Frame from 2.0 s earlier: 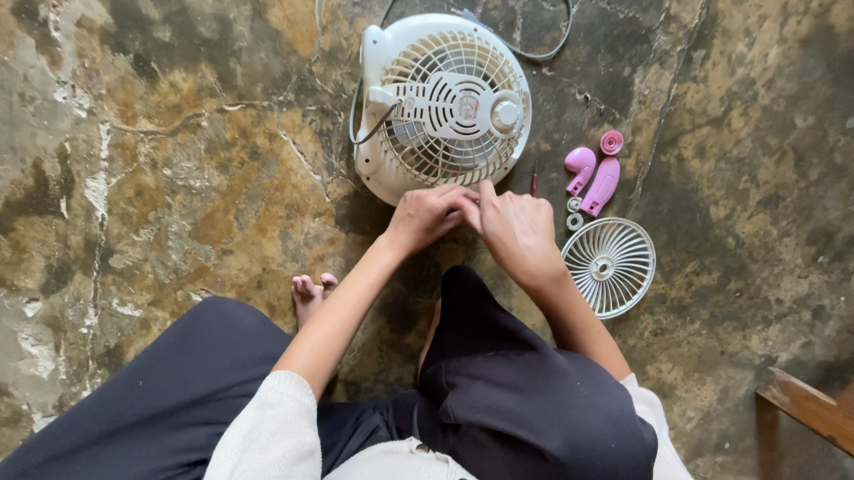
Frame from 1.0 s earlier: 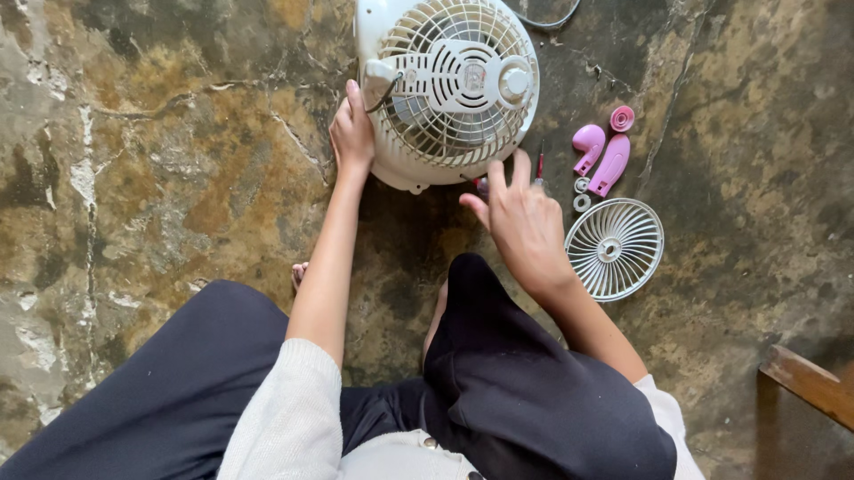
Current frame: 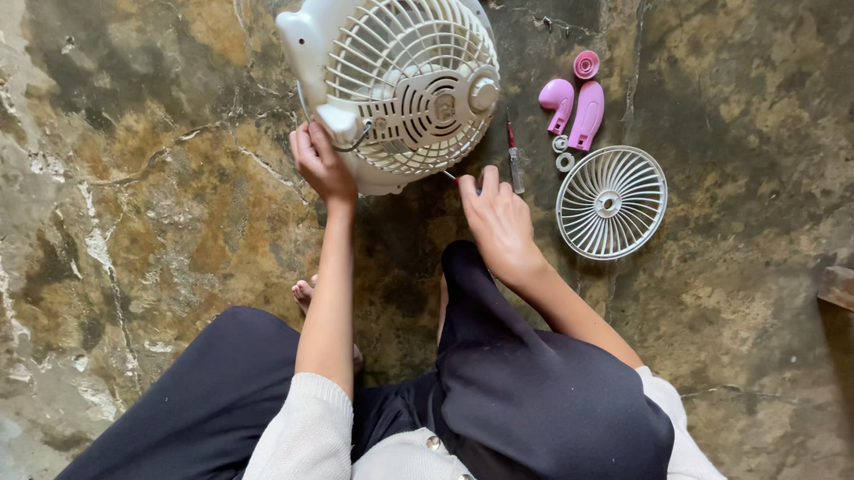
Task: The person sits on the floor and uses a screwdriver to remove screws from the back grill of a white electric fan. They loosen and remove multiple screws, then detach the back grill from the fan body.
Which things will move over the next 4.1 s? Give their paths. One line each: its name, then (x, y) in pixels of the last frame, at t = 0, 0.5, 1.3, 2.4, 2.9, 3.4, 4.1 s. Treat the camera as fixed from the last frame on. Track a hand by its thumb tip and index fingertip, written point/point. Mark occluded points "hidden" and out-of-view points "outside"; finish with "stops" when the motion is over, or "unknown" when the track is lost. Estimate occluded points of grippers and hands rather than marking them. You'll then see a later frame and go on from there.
white electric fan: (395, 88) (403, 91) (397, 98) (400, 104) (404, 106) (402, 104) (416, 93)
purple-handled screwdriver: (456, 180) (535, 230) (500, 205) (500, 205) (500, 205) (500, 205) hidden
clear-handled screwdriver with red shaft: (512, 151) (512, 151) (512, 151) (457, 188) (452, 184) (448, 180) hidden
right hand: (482, 209)/(472, 183) (548, 255)/(556, 230) (525, 194)/(541, 182) (484, 206)/(463, 184) (460, 191)/(451, 183) (459, 180)/(469, 183) (482, 210)/(456, 184)

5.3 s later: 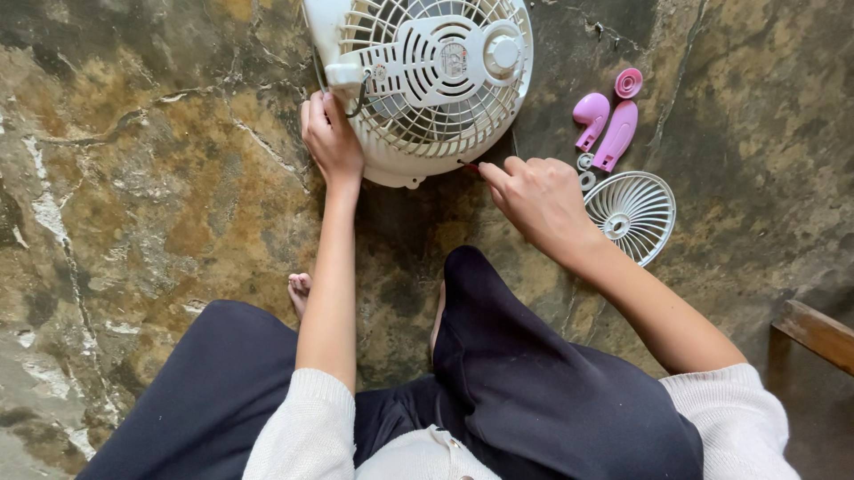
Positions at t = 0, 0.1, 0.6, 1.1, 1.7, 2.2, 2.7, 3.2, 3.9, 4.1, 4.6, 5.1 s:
left hand: (325, 95)/(341, 108) (325, 95)/(341, 110) (326, 97)/(341, 109) (326, 100)/(342, 108) (322, 101)/(340, 111) (321, 102)/(340, 115) (322, 104)/(338, 112) (310, 111)/(307, 108) (465, 188)/(462, 166) (475, 191)/(466, 159) (460, 175)/(463, 169) (469, 175)/(475, 163)
right hand: (495, 185)/(493, 173) (500, 184)/(494, 173) (492, 176)/(488, 171) (483, 174)/(478, 167) (497, 163)/(497, 157) (492, 163)/(517, 165) (485, 155)/(509, 167) (473, 152)/(483, 156) (484, 150)/(492, 142) (487, 148)/(495, 139) (484, 150)/(483, 129) (474, 164)/(497, 172)

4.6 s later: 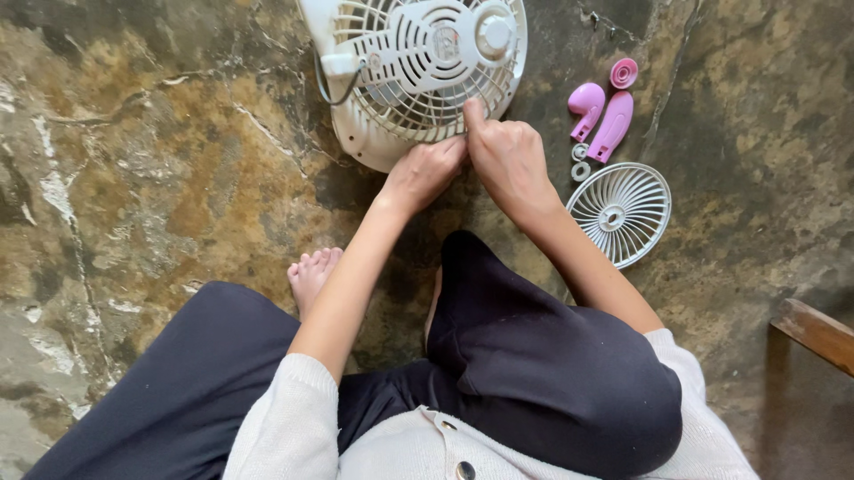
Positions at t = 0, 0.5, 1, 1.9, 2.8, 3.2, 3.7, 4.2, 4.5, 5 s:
left hand: (456, 157)/(459, 150) (464, 156)/(470, 143) (470, 154)/(460, 145) (472, 150)/(466, 141) (466, 146)/(464, 134) (464, 152)/(460, 141) (460, 157)/(453, 143) (464, 154)/(454, 141) (460, 161)/(459, 143) (417, 149)/(392, 138)
right hand: (478, 127)/(477, 105) (468, 142)/(491, 151) (485, 165)/(472, 153) (479, 150)/(510, 159) (456, 163)/(461, 138) (508, 133)/(496, 146) (460, 130)/(475, 145) (475, 134)/(477, 124) (456, 138)/(451, 142) (472, 160)/(475, 158)

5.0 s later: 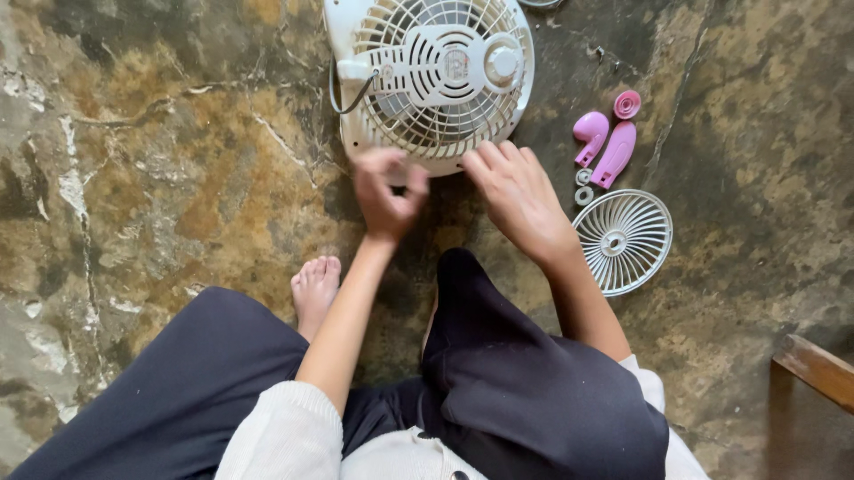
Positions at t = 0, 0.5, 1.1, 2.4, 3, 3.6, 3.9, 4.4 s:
white electric fan: (431, 80) (434, 81) (428, 80) (561, 91) (556, 83) (485, 76) (431, 80) (417, 87)
purple-handled screwdriver: (527, 210) (527, 210) (527, 210) (527, 210) (527, 210) (527, 210) (532, 190) (556, 179)
left hand: (424, 164)/(400, 152) (364, 122)/(337, 109) (362, 123)/(338, 108) (551, 186)/(563, 171) (540, 174)/(572, 160) (430, 117)/(378, 75) (354, 117)/(329, 95) (343, 144)/(325, 127)
right hand: (475, 178)/(479, 176) (478, 179)/(468, 142) (568, 175)/(580, 158) (485, 136)/(449, 126) (465, 140)/(503, 147) (501, 196)/(521, 175) (526, 211)/(546, 198) (561, 198)/(575, 184)

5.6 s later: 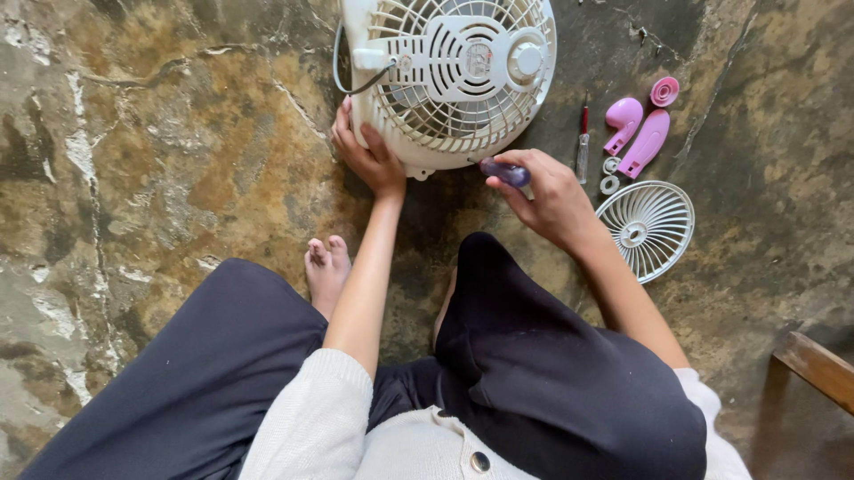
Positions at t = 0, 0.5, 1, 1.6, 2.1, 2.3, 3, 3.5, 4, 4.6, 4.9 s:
white electric fan: (450, 73) (457, 91) stops
purple-handled screwdriver: (502, 171) (498, 198) (505, 205) (510, 208) (511, 222) (511, 228) hidden hidden hidden hidden hidden
left hand: (364, 126)/(349, 106) (474, 191)/(478, 165) (507, 192)/(505, 151) (507, 182)/(491, 159) (502, 206)/(504, 190) (499, 177)/(498, 160) (516, 235)/(510, 214) (493, 178)/(495, 171) (494, 209)/(503, 199) (507, 192)/(501, 175) (504, 212)/(499, 212)
right hand: (491, 187)/(500, 160) (491, 193)/(502, 168) (485, 199)/(498, 171) (554, 189)/(529, 213) (485, 213)/(511, 221) (500, 215)/(503, 204) (509, 237)/(534, 246) (502, 200)/(503, 193) (472, 223)/(470, 221) (496, 199)/(496, 204) (474, 240)/(501, 240)

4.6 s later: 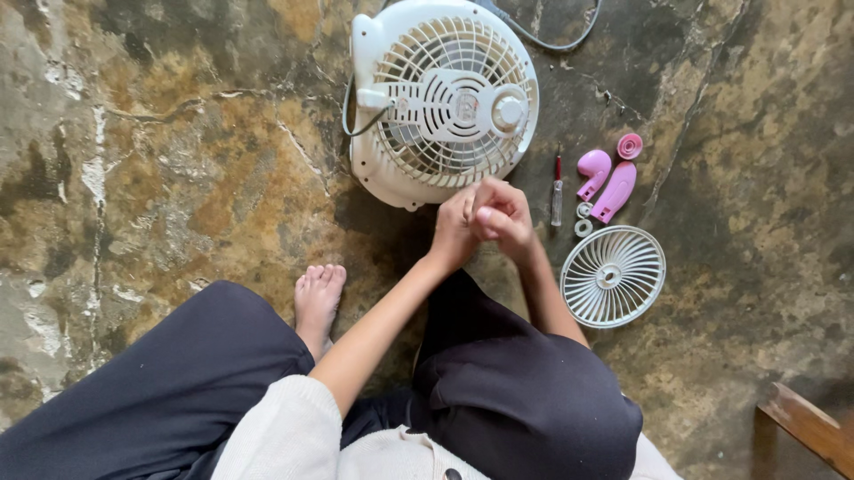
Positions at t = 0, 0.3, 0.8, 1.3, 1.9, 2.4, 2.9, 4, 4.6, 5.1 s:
left hand: (496, 210)/(491, 195) (494, 231)/(490, 232) (491, 201)/(491, 192) (499, 227)/(495, 214) (492, 221)/(485, 196) (479, 207)/(470, 193) (478, 209)/(479, 191) (480, 196)/(472, 192) (463, 213)/(461, 183) (480, 223)/(472, 192)
right hand: (483, 209)/(483, 215) (463, 249)/(488, 251) (489, 219)/(476, 221) (460, 220)/(484, 229) (487, 204)/(491, 213) (483, 201)/(490, 190) (468, 203)/(467, 205) (486, 216)/(511, 201) (460, 185)/(455, 180) (490, 188)/(485, 197)

